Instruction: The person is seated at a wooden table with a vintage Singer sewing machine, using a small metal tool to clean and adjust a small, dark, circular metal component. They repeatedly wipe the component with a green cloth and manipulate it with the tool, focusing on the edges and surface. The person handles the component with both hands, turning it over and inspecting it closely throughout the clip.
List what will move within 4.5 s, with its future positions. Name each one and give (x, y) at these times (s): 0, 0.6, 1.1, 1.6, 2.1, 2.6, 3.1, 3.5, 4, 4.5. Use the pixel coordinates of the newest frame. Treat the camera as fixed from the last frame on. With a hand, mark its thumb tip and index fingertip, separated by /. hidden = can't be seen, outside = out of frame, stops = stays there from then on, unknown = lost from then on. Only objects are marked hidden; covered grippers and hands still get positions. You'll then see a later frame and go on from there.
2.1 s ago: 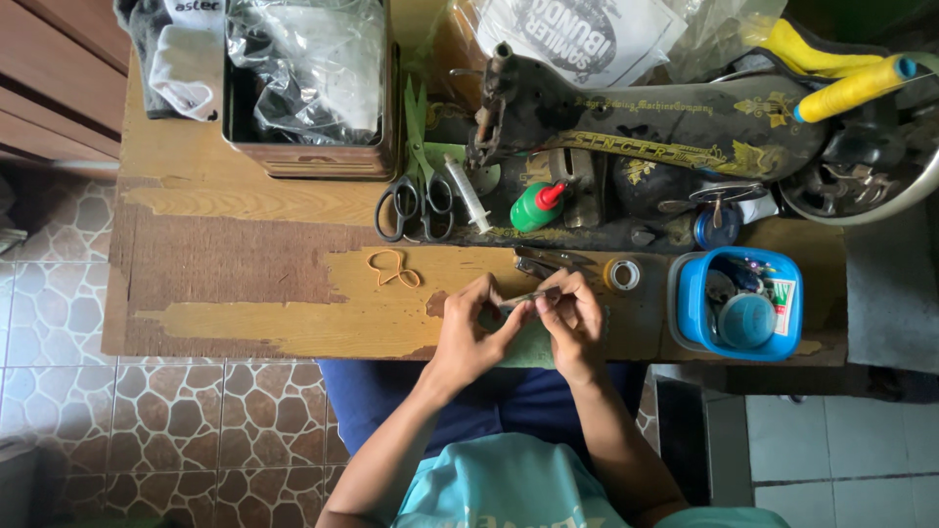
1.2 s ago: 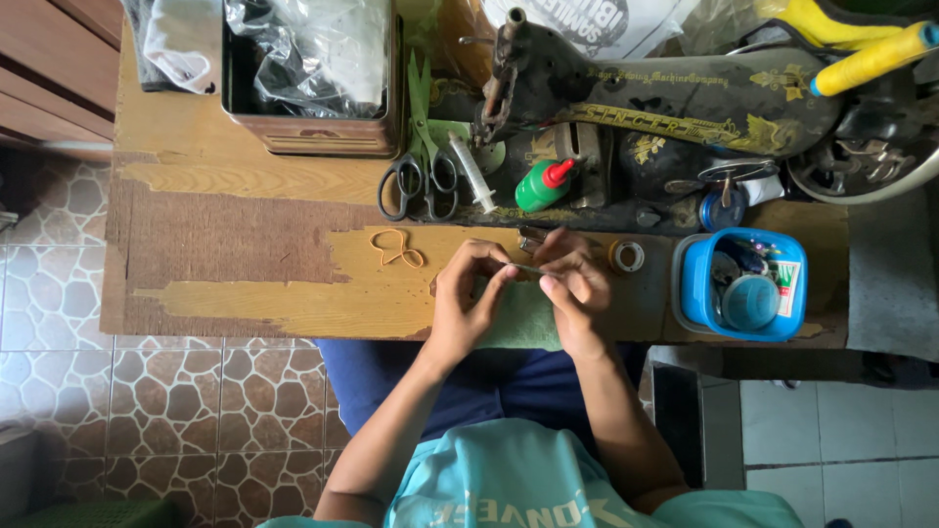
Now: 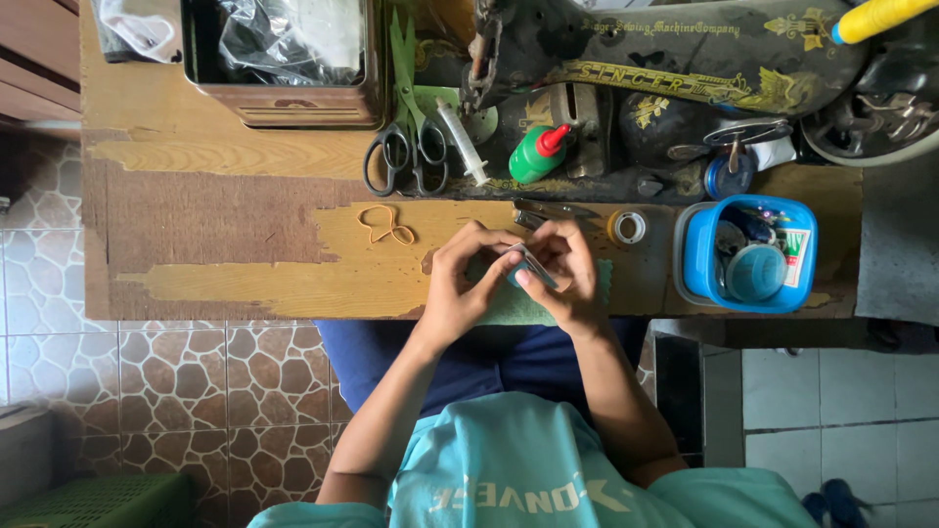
semicircular metal needle plate: (534, 265) (528, 259) (530, 259) (532, 255) (517, 245) (511, 244) (511, 245) (524, 248) (503, 248) (521, 255)
left hand: (517, 260)/(516, 245) (509, 251)/(508, 238) (513, 250)/(509, 237) (514, 247)/(510, 237) (513, 249)/(498, 229) (508, 249)/(495, 229) (511, 252)/(496, 230) (507, 248)/(498, 251) (475, 232)/(469, 238) (496, 248)/(489, 253)
right hand: (524, 276)/(538, 238) (519, 267)/(528, 237) (521, 269)/(531, 245) (524, 264)/(530, 243) (522, 262)/(526, 246) (520, 264)/(519, 247) (524, 259)/(521, 245) (529, 257)/(530, 234) (498, 278)/(516, 229) (526, 264)/(526, 240)

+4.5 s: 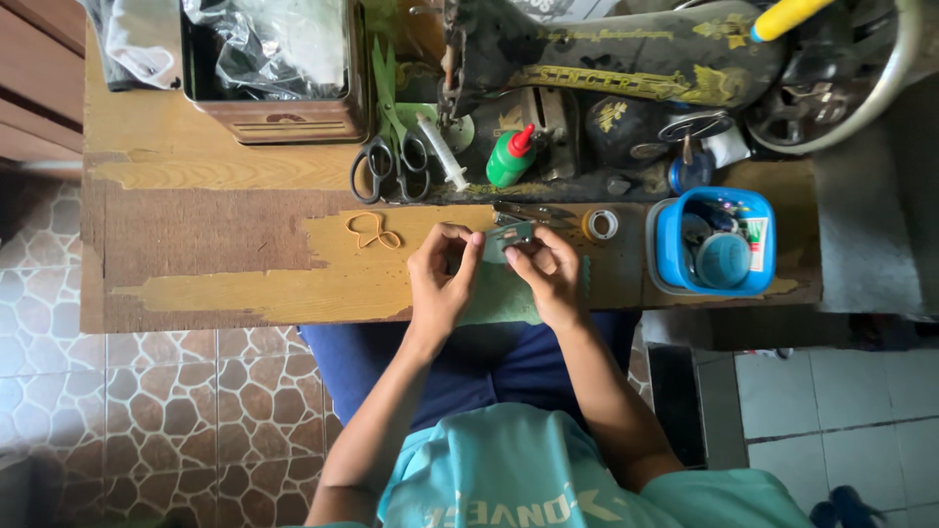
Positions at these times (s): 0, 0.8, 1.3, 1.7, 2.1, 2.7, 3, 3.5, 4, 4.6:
semicircular metal needle plate: (506, 242) (519, 208) (505, 175) (505, 179) (503, 146) (496, 154) (501, 140) (478, 163) (477, 167) (488, 158)
left hand: (482, 232)/(476, 238) (490, 196)/(479, 208) (477, 172)/(460, 196) (473, 151)/(455, 180) (493, 173)/(464, 122) (495, 180)/(473, 129) (480, 159)/(468, 139) (451, 137)/(451, 147) (458, 142)/(470, 147) (457, 134)/(489, 144)
right hand: (512, 253)/(511, 231) (518, 213)/(518, 200) (505, 186)/(506, 182) (487, 200)/(488, 189) (500, 164)/(491, 160) (501, 169)/(488, 173) (501, 165)/(489, 176) (511, 156)/(462, 167) (503, 148)/(463, 167) (513, 133)/(474, 177)

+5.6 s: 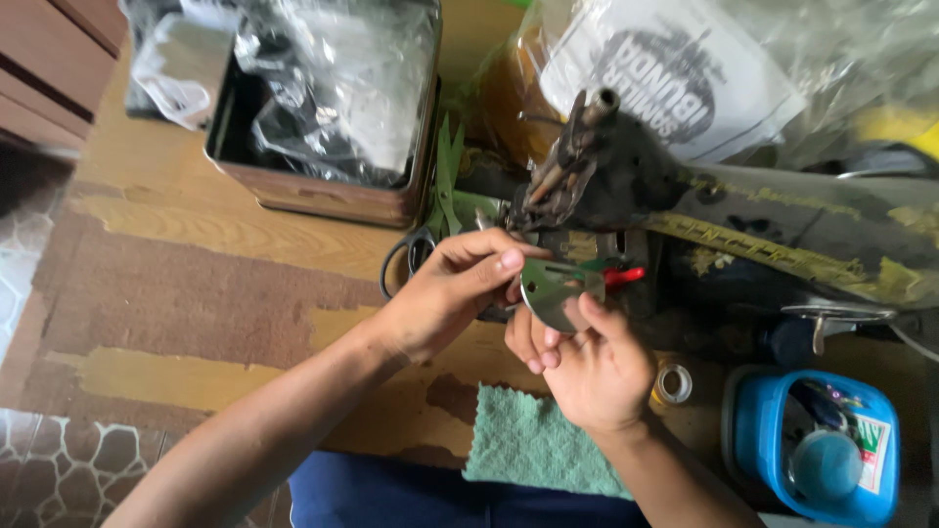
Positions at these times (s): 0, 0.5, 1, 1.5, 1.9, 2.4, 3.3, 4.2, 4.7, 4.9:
semicircular metal needle plate: (560, 293) (564, 299) (553, 295) (563, 293) (555, 283) (504, 268) (570, 299) (552, 300) (542, 279) (537, 276)
left hand: (511, 256)/(540, 261) (511, 258)/(542, 266) (505, 254)/(541, 265) (510, 267)/(539, 268) (522, 276)/(524, 278) (502, 248)/(481, 262) (540, 301)/(544, 285) (536, 318)/(537, 310) (526, 287)/(521, 289) (523, 282)/(519, 282)
right hand: (596, 295)/(563, 339) (605, 302)/(554, 345) (546, 329)/(517, 315) (545, 323)/(517, 277) (532, 311)/(516, 284) (510, 318)/(520, 304) (605, 306)/(611, 293) (549, 328)/(564, 289) (496, 328)/(494, 309) (500, 327)/(496, 316)

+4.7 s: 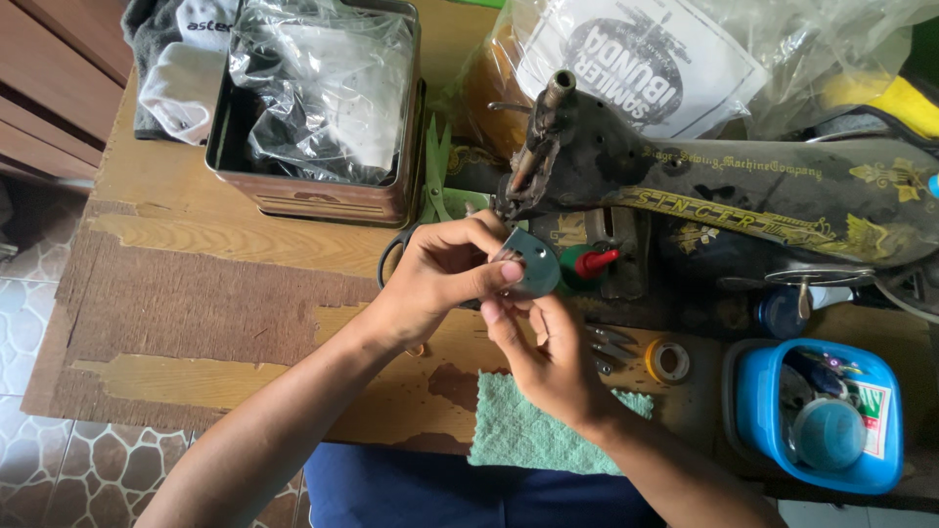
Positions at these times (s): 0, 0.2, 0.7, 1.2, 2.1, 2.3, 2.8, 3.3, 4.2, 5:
semicircular metal needle plate: (528, 265) (523, 263) (522, 273) (520, 277) (555, 274) (550, 277) (522, 299) (538, 290) (544, 248) (540, 267)
left hand: (512, 273)/(507, 276) (509, 269)/(505, 269) (515, 282)/(512, 274) (519, 288)/(520, 278) (528, 291)/(533, 284) (528, 290)/(533, 276) (523, 289)/(531, 282) (519, 275)/(519, 267) (512, 257)/(500, 251) (545, 313)/(560, 294)
right hand: (488, 317)/(486, 298) (492, 315)/(489, 305) (500, 305)/(504, 277) (508, 302)/(513, 275) (547, 298)/(552, 287) (545, 303)/(546, 289) (516, 316)/(515, 308) (550, 300)/(543, 288) (578, 291)/(568, 289) (559, 293)/(557, 292)

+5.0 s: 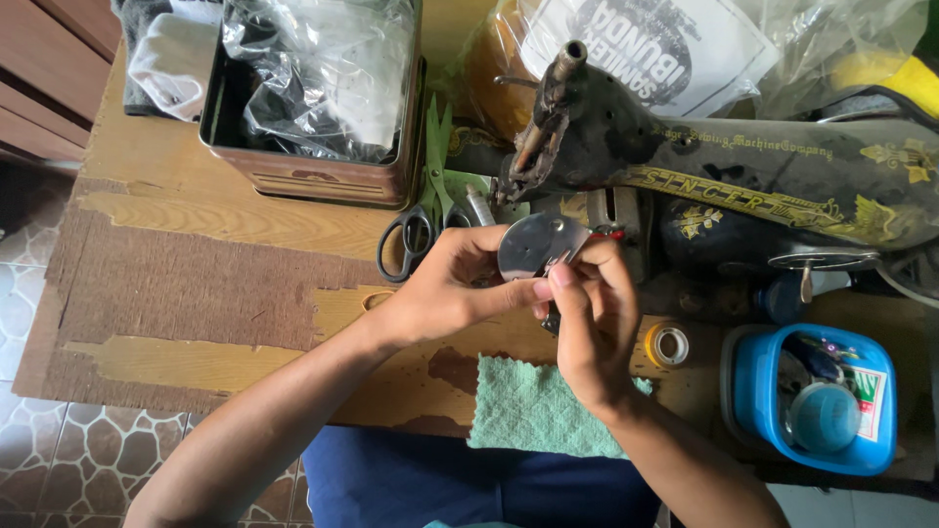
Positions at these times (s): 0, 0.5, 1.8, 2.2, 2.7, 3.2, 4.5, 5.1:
semicircular metal needle plate: (540, 246) (547, 245) (536, 254) (535, 255) (530, 262) (533, 260) (527, 283) (512, 267)
left hand: (545, 293)/(560, 274) (516, 253)/(523, 246) (507, 250)/(499, 261) (510, 253)/(499, 263) (506, 250)/(496, 265) (510, 248)/(504, 259) (514, 258)/(534, 250) (504, 254)/(512, 250)
right hand: (559, 274)/(557, 272) (569, 261)/(563, 253) (523, 286)/(522, 249) (531, 282)/(536, 256) (509, 293)/(505, 263) (513, 291)/(511, 256) (535, 303)/(521, 274) (508, 295)/(519, 296)

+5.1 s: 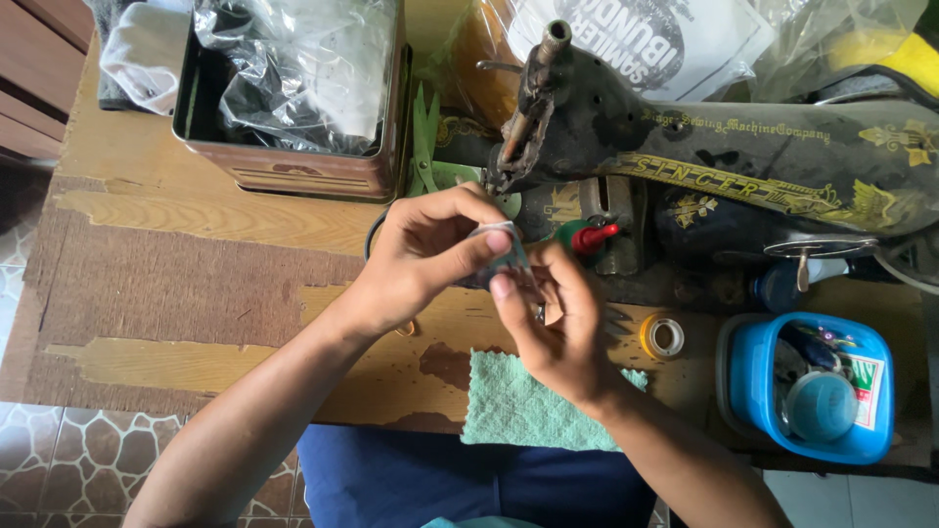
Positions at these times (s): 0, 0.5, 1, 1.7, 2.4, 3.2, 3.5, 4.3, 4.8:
semicircular metal needle plate: (505, 257) (516, 280) (533, 271) (516, 275) (522, 245) (513, 304) (523, 280) (539, 250) (508, 283)
left hand: (496, 244)/(504, 239) (503, 247)/(510, 237) (519, 278)/(524, 264) (509, 257)/(511, 252) (483, 219)/(485, 208) (517, 259)/(525, 262) (524, 303)/(536, 281) (506, 240)/(501, 244) (518, 255)/(507, 262)
right hand: (501, 286)/(512, 286) (525, 287)/(530, 285) (531, 280)/(539, 273) (501, 283)/(520, 278) (515, 284)/(516, 262) (536, 282)/(532, 291) (550, 287)/(543, 273) (581, 279)/(574, 267) (480, 304)/(485, 298)

